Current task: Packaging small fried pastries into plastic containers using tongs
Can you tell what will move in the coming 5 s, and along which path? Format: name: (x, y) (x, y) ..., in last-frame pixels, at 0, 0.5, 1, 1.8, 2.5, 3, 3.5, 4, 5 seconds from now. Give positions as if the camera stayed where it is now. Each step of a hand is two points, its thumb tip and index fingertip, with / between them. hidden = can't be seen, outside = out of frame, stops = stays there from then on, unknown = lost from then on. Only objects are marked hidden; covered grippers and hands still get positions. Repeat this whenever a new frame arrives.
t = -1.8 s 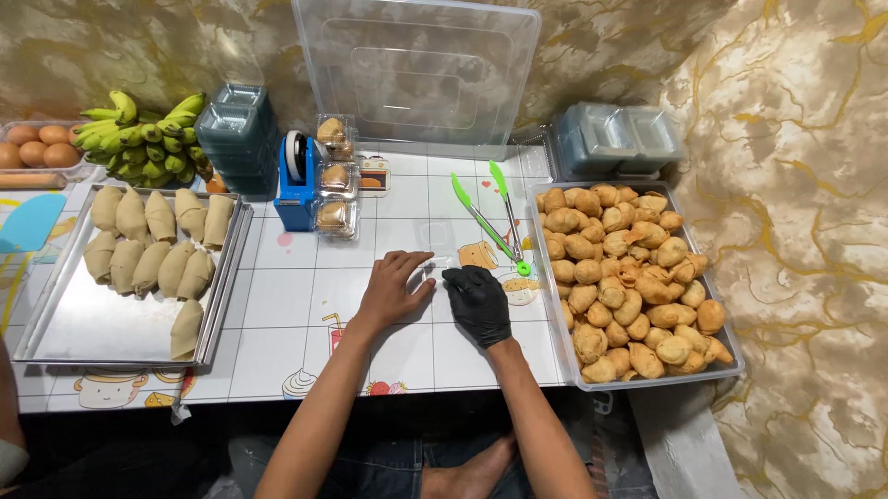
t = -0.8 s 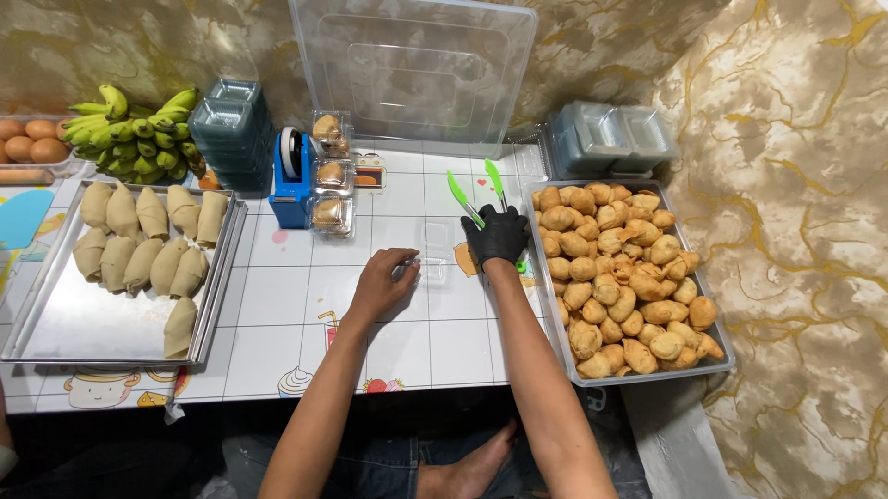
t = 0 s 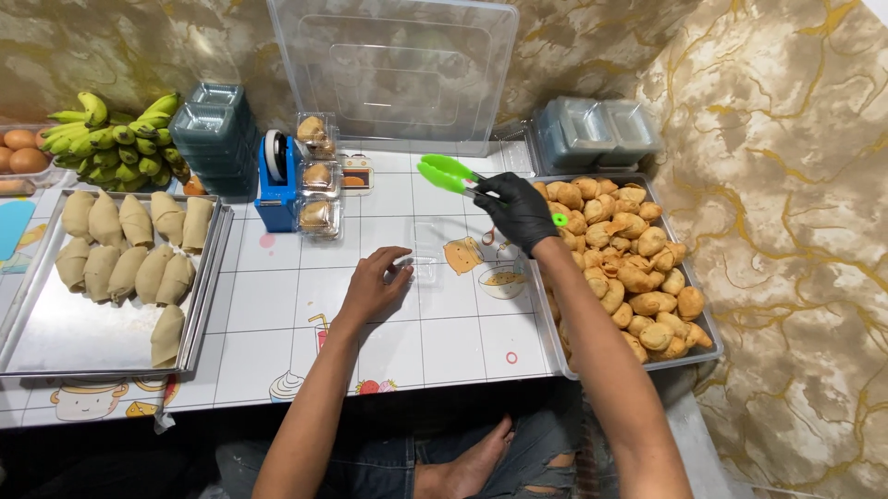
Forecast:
green-tipped metal tongs: (483, 190) (641, 190) (643, 195) (643, 180) (490, 233) (473, 239) (490, 229) (488, 241) (480, 213)
small golden fried pastry: hidden hidden (596, 193) (590, 183) (440, 255) (429, 266) (428, 263) (427, 270) (426, 270)
right hand: (476, 198)/(477, 187) (635, 204)/(636, 197) (639, 212)/(637, 202) (641, 199)/(639, 187) (492, 245)/(496, 245) (475, 243)/(480, 251) (495, 228)/(496, 241) (493, 243)/(493, 252) (464, 227)/(480, 209)

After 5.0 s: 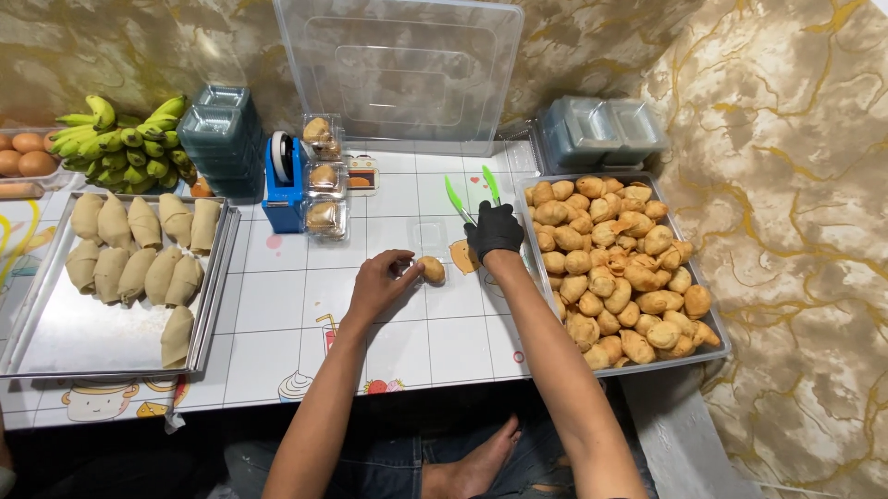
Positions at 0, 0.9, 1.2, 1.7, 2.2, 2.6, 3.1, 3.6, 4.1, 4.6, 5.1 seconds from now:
small clear plastic clamshell container: (430, 252) (430, 252) (430, 252) (430, 252) (430, 252) (430, 252) (433, 260) (432, 271) (430, 270) (426, 269) (419, 269)
left hand: (423, 267)/(414, 258) (416, 263)/(413, 257) (418, 263)/(414, 257) (418, 265)/(413, 257) (413, 260)/(409, 254) (414, 248)/(408, 247) (414, 261)/(416, 247) (411, 269)/(423, 253) (426, 272)/(423, 252) (423, 279)/(418, 248) (425, 286)/(413, 261)
right hand: (468, 226)/(484, 208) (446, 232)/(454, 219) (414, 239)/(427, 214) (420, 244)/(445, 209) (441, 226)/(448, 211) (450, 242)/(457, 232) (447, 251)/(450, 232) (447, 259)/(447, 247) (447, 260)/(439, 254) (438, 265)/(440, 245) (431, 273)/(436, 254)

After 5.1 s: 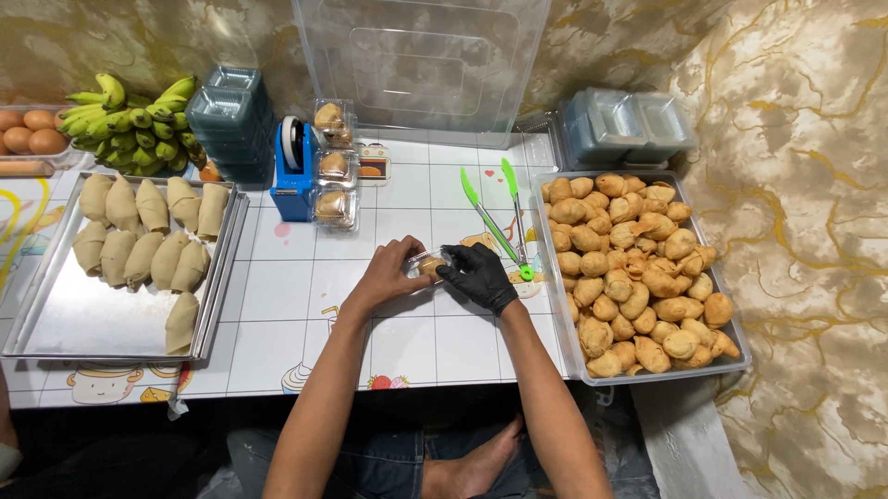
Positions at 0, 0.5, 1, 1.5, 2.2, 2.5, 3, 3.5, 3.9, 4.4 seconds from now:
small clear plastic clamshell container: (429, 266) (431, 261) (440, 247) (440, 248) (439, 248) (439, 237) stops
small golden fried pastry: (430, 266) (433, 262) (439, 248) stops
left hand: (435, 284)/(423, 256) (435, 270)/(427, 236) (437, 248)/(414, 229) (439, 247)/(429, 236) (437, 249)/(421, 226) (422, 234)/(416, 223) (370, 228)/(379, 218) (279, 190)/(279, 188) (289, 184)/(293, 186) (287, 168)/(288, 174)
right hand: (441, 270)/(447, 250) (439, 251)/(441, 233) (450, 242)/(456, 233) (449, 244)/(452, 228) (449, 247)/(461, 226) (465, 234)/(472, 223) (471, 234)/(473, 225) stops

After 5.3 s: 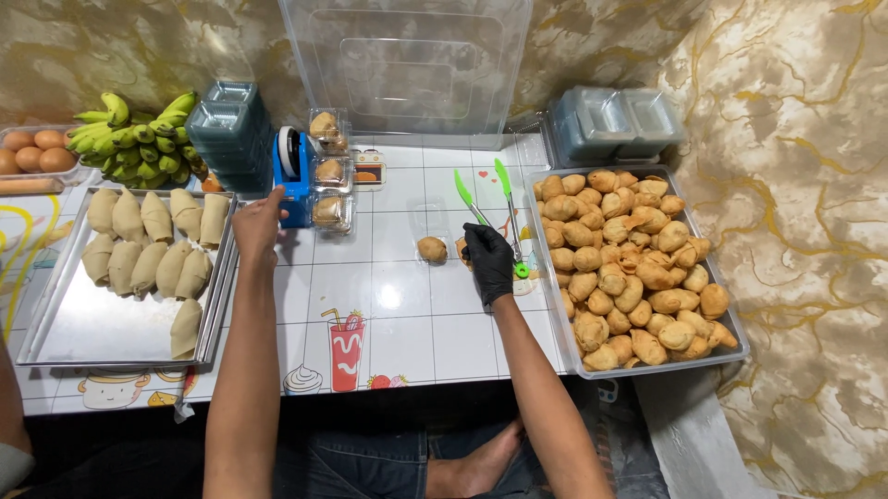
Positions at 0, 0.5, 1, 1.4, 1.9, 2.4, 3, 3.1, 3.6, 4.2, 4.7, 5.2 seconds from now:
left hand: (287, 187)/(291, 210) (289, 191)/(290, 211) (283, 198)/(292, 221) (285, 212)/(291, 220) (290, 220)/(293, 223) (318, 231)/(321, 231) (400, 240)/(405, 219) (402, 243)/(408, 220) (415, 248)/(416, 222) (410, 242)/(413, 221) (408, 244)/(407, 222) (417, 245)/(416, 221)
right hand: (466, 229)/(466, 223) (465, 229)/(465, 223) (465, 228)/(465, 223) (464, 229)/(465, 223) (464, 229)/(465, 223) (463, 231)/(465, 224) (437, 234)/(436, 220) (421, 229)/(422, 213) (414, 227)/(416, 224) (416, 230)/(420, 230) (421, 229)/(419, 210) (420, 226)/(419, 223)

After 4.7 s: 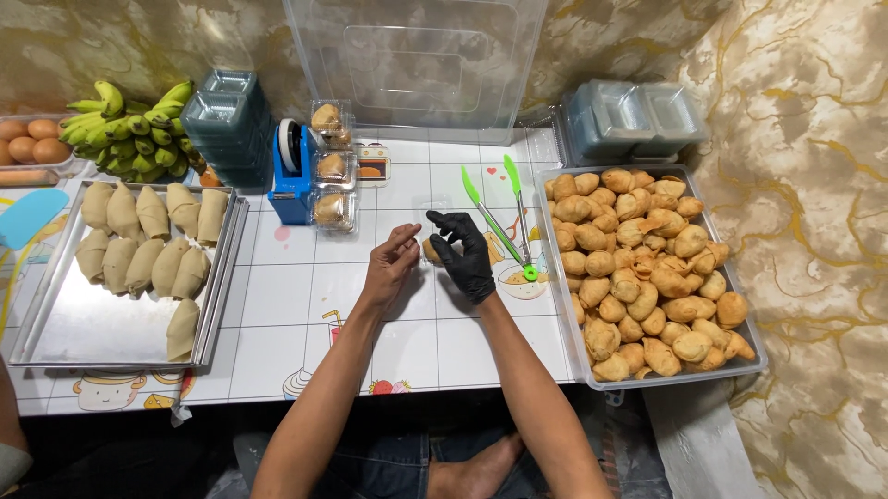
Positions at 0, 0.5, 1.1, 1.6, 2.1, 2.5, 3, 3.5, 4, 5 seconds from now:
small clear plastic clamshell container: (434, 231) (434, 231) (434, 231) (437, 234) (437, 248) (436, 257) (427, 251) (415, 236) stops
small golden fried pastry: (431, 249) (431, 249) (431, 249) (431, 249) (435, 252) (437, 258) (428, 251) (417, 238) stops
left hand: (417, 247)/(416, 224) (426, 249)/(426, 224) (409, 231)/(406, 216) (421, 215)/(403, 201) (414, 251)/(425, 235) (445, 263)/(429, 235) (439, 254)/(427, 246) (430, 238)/(418, 221) stops
right hand: (431, 233)/(430, 213) (431, 230)/(429, 227) (461, 219)/(468, 220) (466, 218)/(473, 214) (475, 218)/(479, 212) (464, 218)/(470, 214) (460, 216)/(464, 212) (451, 234)/(452, 228) (449, 232)/(447, 229) (439, 238)/(445, 234)

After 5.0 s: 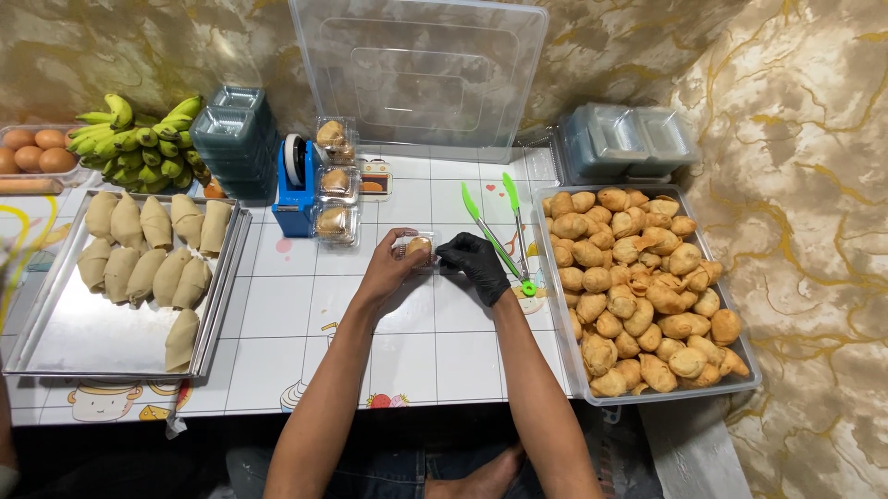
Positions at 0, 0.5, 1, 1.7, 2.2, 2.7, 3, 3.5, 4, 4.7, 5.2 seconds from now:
left hand: (432, 253)/(418, 234) (433, 253)/(419, 234) (433, 256)/(412, 235) (425, 254)/(402, 232) (423, 249)/(400, 230) (426, 249)/(402, 229) (426, 251)/(403, 231) (427, 252)/(410, 230) (430, 256)/(415, 231) (424, 251)/(404, 228) (432, 258)/(407, 224)
right hand: (439, 252)/(444, 248) (439, 252)/(445, 247) (436, 256)/(440, 248) (439, 249)/(444, 229) (456, 234)/(461, 221) (432, 246)/(437, 239) (435, 244)/(436, 236) (436, 246)/(435, 241) (431, 251)/(432, 246) (437, 241)/(436, 241) (432, 251)/(435, 249)

